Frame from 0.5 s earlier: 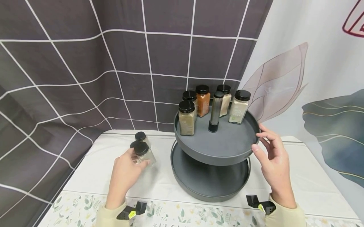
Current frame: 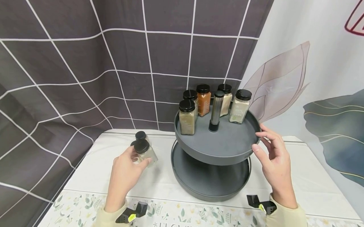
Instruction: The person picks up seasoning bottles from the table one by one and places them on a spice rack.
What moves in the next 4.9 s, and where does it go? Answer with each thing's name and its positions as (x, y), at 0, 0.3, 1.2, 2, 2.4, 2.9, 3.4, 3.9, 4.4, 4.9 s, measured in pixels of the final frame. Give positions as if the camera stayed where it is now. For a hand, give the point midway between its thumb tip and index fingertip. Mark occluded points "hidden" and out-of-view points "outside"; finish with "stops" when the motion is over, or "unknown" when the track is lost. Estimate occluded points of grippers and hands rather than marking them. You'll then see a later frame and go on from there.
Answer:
gray pepper jar with black lid: (145, 153) (145, 152) (148, 144) (157, 131) (166, 123) (181, 119) (191, 123) (197, 126) (198, 128) (199, 129)
left hand: (147, 153) (146, 153) (149, 146) (158, 132) (168, 124) (182, 120) (191, 121) (197, 125) (198, 127) (200, 128)

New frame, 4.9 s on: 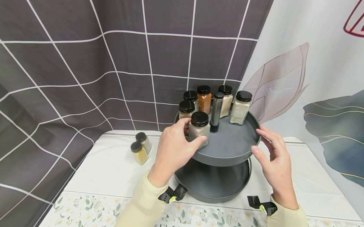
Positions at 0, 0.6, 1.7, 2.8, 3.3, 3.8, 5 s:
left hand: (200, 129) (199, 129) (156, 136) (141, 141) (139, 142) (138, 145) (136, 149)

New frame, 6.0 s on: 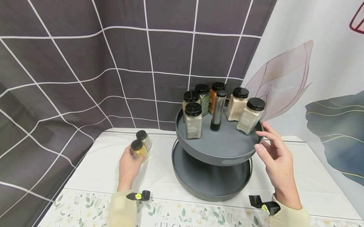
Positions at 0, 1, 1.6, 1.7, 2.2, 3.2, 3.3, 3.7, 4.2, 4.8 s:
yellow spice jar with black lid: (139, 150) (139, 150) (135, 148) (134, 147) (132, 144) (134, 141) (134, 141) (138, 139) (142, 134) (154, 123)
left hand: (138, 151) (138, 150) (133, 147) (133, 146) (131, 143) (133, 141) (134, 140) (137, 139) (142, 132) (154, 123)

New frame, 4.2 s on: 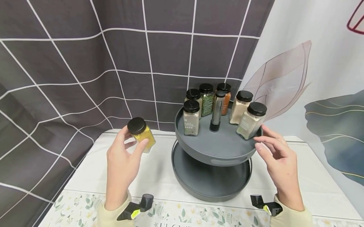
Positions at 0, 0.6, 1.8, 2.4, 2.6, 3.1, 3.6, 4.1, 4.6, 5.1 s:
yellow spice jar with black lid: (142, 134) (152, 124) (197, 124) (200, 127) (200, 128) (201, 129) (198, 128) (193, 122) stops
left hand: (141, 133) (153, 123) (197, 123) (201, 127) (201, 128) (202, 128) (200, 128) (195, 126) (167, 125) (146, 131)

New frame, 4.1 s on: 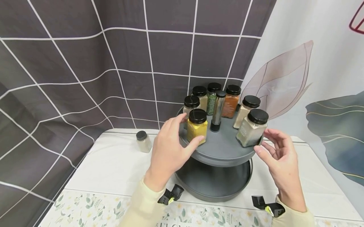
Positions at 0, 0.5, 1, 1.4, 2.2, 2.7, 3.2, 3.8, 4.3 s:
left hand: (196, 126) (168, 125) (147, 131) (142, 133) (140, 134) (141, 135) (145, 139) stops
right hand: (266, 140) (262, 138) (259, 138) (258, 138) (255, 139) (256, 140) stops

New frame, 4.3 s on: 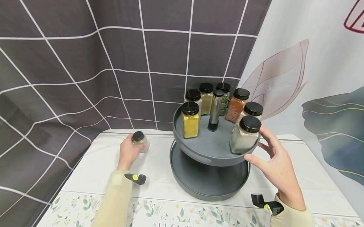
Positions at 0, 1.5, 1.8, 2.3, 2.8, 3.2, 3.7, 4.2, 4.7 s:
beige spice jar with black lid: (141, 142) (140, 132) (140, 129) (146, 124) hidden (174, 115) (196, 121) (206, 128) hidden
left hand: (142, 140) (141, 129) (140, 126) (142, 121) (152, 114) (173, 110) (199, 117) (211, 126) unknown

